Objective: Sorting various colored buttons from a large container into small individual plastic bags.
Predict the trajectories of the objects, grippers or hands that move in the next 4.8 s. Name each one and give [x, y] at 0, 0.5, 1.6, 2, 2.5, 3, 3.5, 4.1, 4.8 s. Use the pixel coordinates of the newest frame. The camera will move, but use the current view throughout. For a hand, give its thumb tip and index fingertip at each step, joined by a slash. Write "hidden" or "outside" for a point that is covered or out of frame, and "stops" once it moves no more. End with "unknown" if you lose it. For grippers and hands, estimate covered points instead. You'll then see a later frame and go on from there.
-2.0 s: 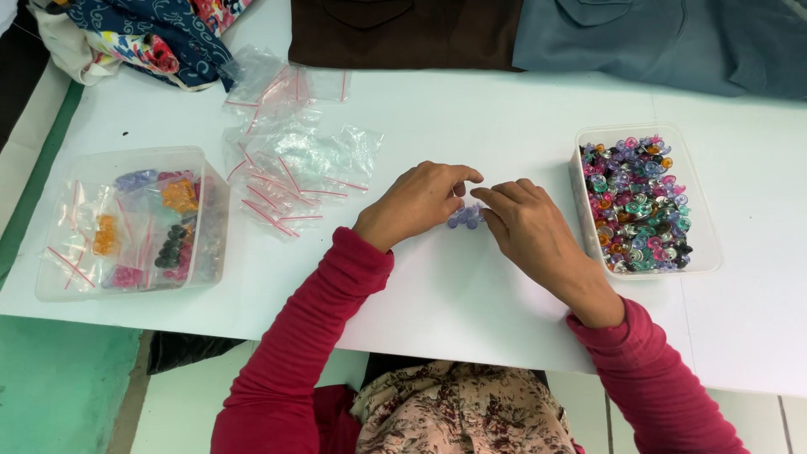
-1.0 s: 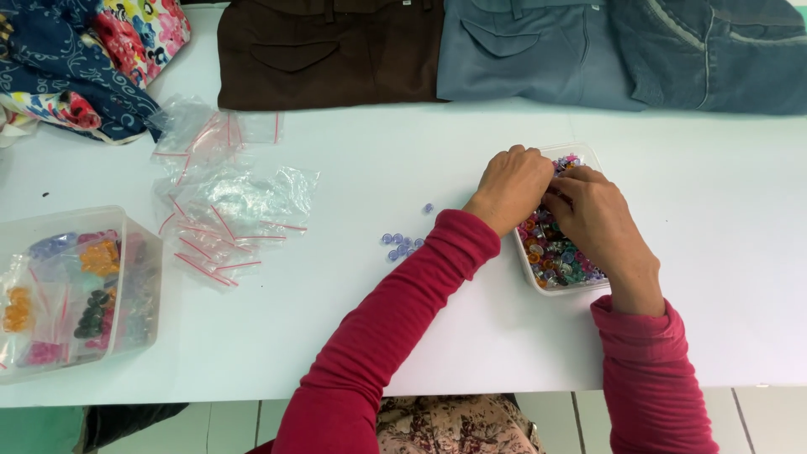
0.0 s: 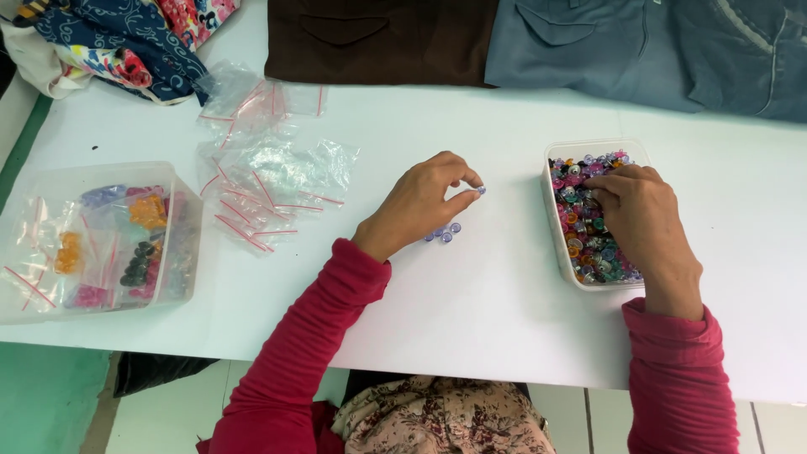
small clear zip bag: [328, 174] [328, 174] [334, 180] [337, 178] [422, 175] [437, 203] [438, 206] [430, 209] [429, 208]
translucent purple button: [480, 190] [472, 212] hidden hidden hidden hidden hidden hidden hidden
left hand: [474, 195]/[478, 194] [456, 218]/[462, 216] [308, 207]/[311, 196] [298, 215]/[293, 187] [391, 189]/[396, 187] [426, 197]/[408, 206] [419, 191]/[408, 210] [435, 222]/[427, 173] [428, 221]/[424, 172]
right hand: [607, 192]/[587, 184] [572, 201]/[554, 183] [357, 210]/[350, 195] [340, 207]/[342, 205] [414, 183]/[409, 182] [453, 205]/[446, 196] [413, 220]/[415, 211] [434, 213]/[423, 208] [454, 204]/[452, 197]

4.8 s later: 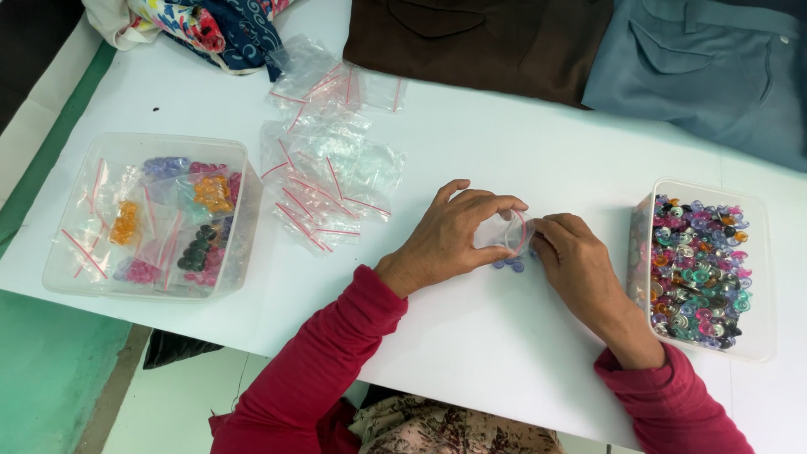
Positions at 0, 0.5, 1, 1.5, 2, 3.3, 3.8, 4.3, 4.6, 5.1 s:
small clear zip bag: [502, 233] [502, 233] [494, 224] [496, 227] [501, 238] [492, 229] [496, 240] [479, 211] [495, 234] [497, 242]
translucent purple button: hidden hidden [526, 257] [526, 247] [521, 235] hidden hidden hidden hidden hidden
translucent purple button: hidden hidden hidden hidden hidden [531, 228] [513, 244] hidden hidden hidden
translucent purple button: hidden hidden hidden hidden hidden [514, 270] [514, 270] [511, 263] [518, 259] [523, 252]
left hand: [513, 255]/[521, 203] [516, 258]/[524, 206] [510, 245]/[516, 193] [508, 250]/[517, 198] [517, 264]/[530, 213] [508, 254]/[516, 203] [517, 266]/[525, 218] [500, 234]/[498, 179] [507, 256]/[514, 207] [515, 266]/[522, 222]
right hand: [535, 236]/[534, 228] [547, 233]/[542, 217] [539, 243]/[542, 230] [535, 252]/[532, 238] [543, 242]/[534, 232] [542, 230]/[538, 219] [528, 249]/[518, 246] [510, 275]/[506, 252] [523, 267]/[518, 255] [531, 251]/[532, 239]

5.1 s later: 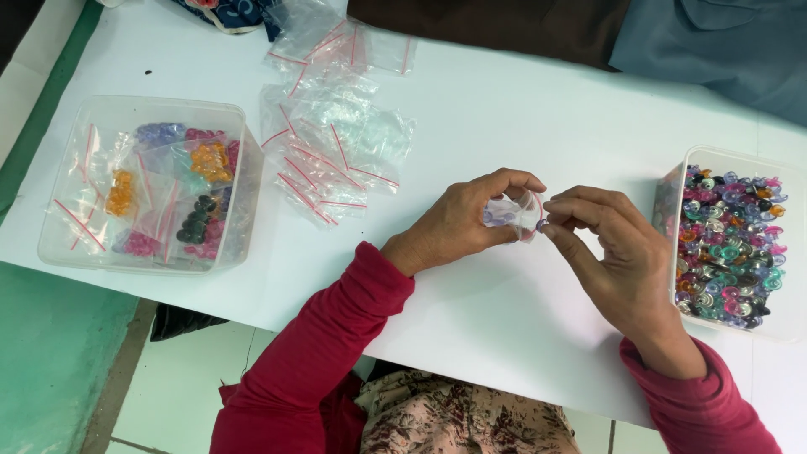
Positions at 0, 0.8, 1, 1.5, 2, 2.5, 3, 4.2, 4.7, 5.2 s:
small clear zip bag: [513, 214] [476, 163] [462, 147] [452, 143] [495, 206] [495, 217] [478, 174] [498, 199] [504, 230] [540, 206]
translucent purple button: hidden [525, 133] [501, 137] hidden hidden hidden hidden hidden hidden hidden
translucent purple button: hidden [428, 245] [428, 245] [439, 244] [520, 208] [523, 206] hidden hidden hidden hidden
left hand: [533, 240]/[542, 193] [499, 185]/[493, 123] [485, 168]/[473, 110] [473, 161]/[462, 112] [521, 235]/[528, 182] [522, 257]/[540, 175] [500, 206]/[502, 127] [509, 212]/[530, 157] [520, 195]/[549, 170] [525, 224]/[524, 212]
right hand: [550, 224]/[553, 211] [520, 151]/[528, 116] [508, 139]/[505, 134] [446, 245]/[435, 243] [533, 209]/[518, 207] [541, 218]/[513, 198] [548, 198]/[537, 184] [569, 175]/[563, 156] [505, 243]/[505, 225] [525, 225]/[532, 218]

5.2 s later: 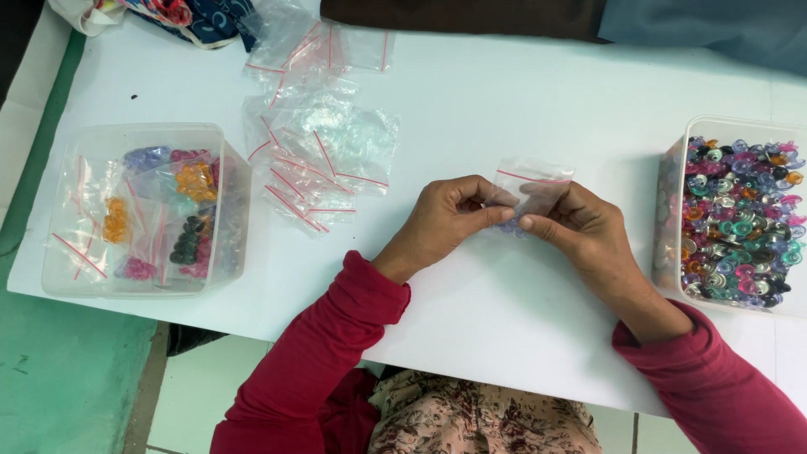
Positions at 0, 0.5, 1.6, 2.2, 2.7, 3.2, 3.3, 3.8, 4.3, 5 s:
small clear zip bag: [530, 197] [522, 196] [525, 211] [514, 219] [500, 214] [307, 225] [221, 190] [155, 192] [142, 184] [142, 184]
left hand: [514, 217]/[513, 205] [515, 214]/[513, 206] [520, 218]/[507, 226] [513, 214]/[517, 205] [496, 227]/[489, 228] [172, 277]/[174, 258] [142, 263]/[140, 241] [153, 265]/[160, 240] [361, 257]/[363, 241] [694, 168]/[696, 173]
right hand: [515, 218]/[522, 209] [523, 219]/[527, 210] [501, 232]/[505, 226] [527, 225]/[526, 204] [524, 222]/[528, 219] [293, 224]/[294, 223] [179, 193]/[181, 187] [148, 245]/[143, 238] [386, 258]/[377, 238] [726, 172]/[710, 170]

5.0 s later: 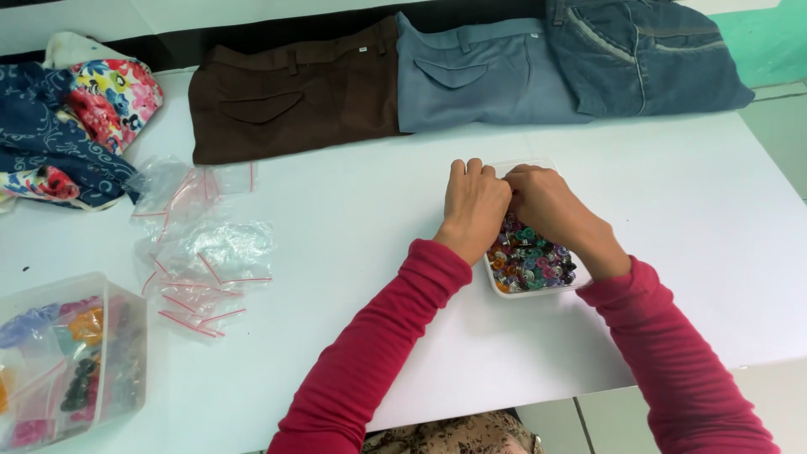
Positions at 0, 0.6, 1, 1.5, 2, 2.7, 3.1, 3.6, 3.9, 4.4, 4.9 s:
pink button: hidden hidden [410, 259] [392, 267] [374, 275] stops
pink button: hidden hidden [432, 266] [410, 275] [389, 283] stops
pink button: hidden hidden hidden hidden hidden hidden hidden hidden [486, 233] [374, 273] [384, 275]
pink button: hidden hidden hidden hidden hidden hidden hidden hidden [505, 213] [391, 275] [395, 276]
left hand: [487, 202]/[488, 205] [493, 215]/[490, 205] [407, 268]/[404, 260] [406, 257]/[407, 244] [482, 226]/[484, 230] [483, 226]/[484, 220] [485, 227]/[481, 231] [493, 229]/[494, 229] [487, 239]/[480, 228] [378, 278]/[377, 267] [483, 228]/[490, 245]
right hand: [514, 198]/[505, 200] [511, 208]/[506, 202] [431, 274]/[423, 263] [437, 253]/[428, 242] [503, 240]/[504, 234] [516, 229]/[516, 221] [511, 225]/[511, 217] [516, 220]/[517, 210] [508, 220]/[507, 207] [398, 277]/[394, 272] [518, 249]/[516, 239]

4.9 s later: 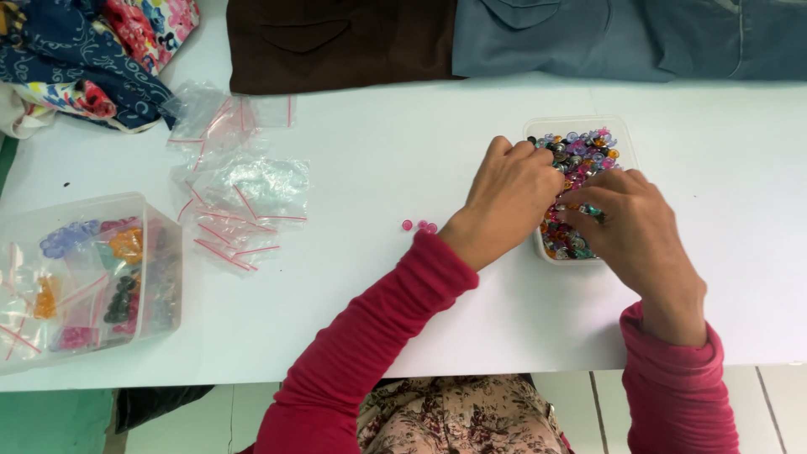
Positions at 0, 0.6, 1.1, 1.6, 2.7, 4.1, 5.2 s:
left hand: [533, 186]/[539, 204] [540, 184]/[545, 195] [415, 225]/[410, 216] [489, 174]/[490, 168] [479, 201]/[476, 194] [554, 171]/[556, 170] [390, 234]/[389, 220]
right hand: [569, 212]/[569, 200] [561, 216]/[563, 203] [452, 233]/[452, 223] [532, 179]/[528, 165] [498, 212]/[494, 196] [580, 187]/[581, 176] [414, 227]/[414, 216]

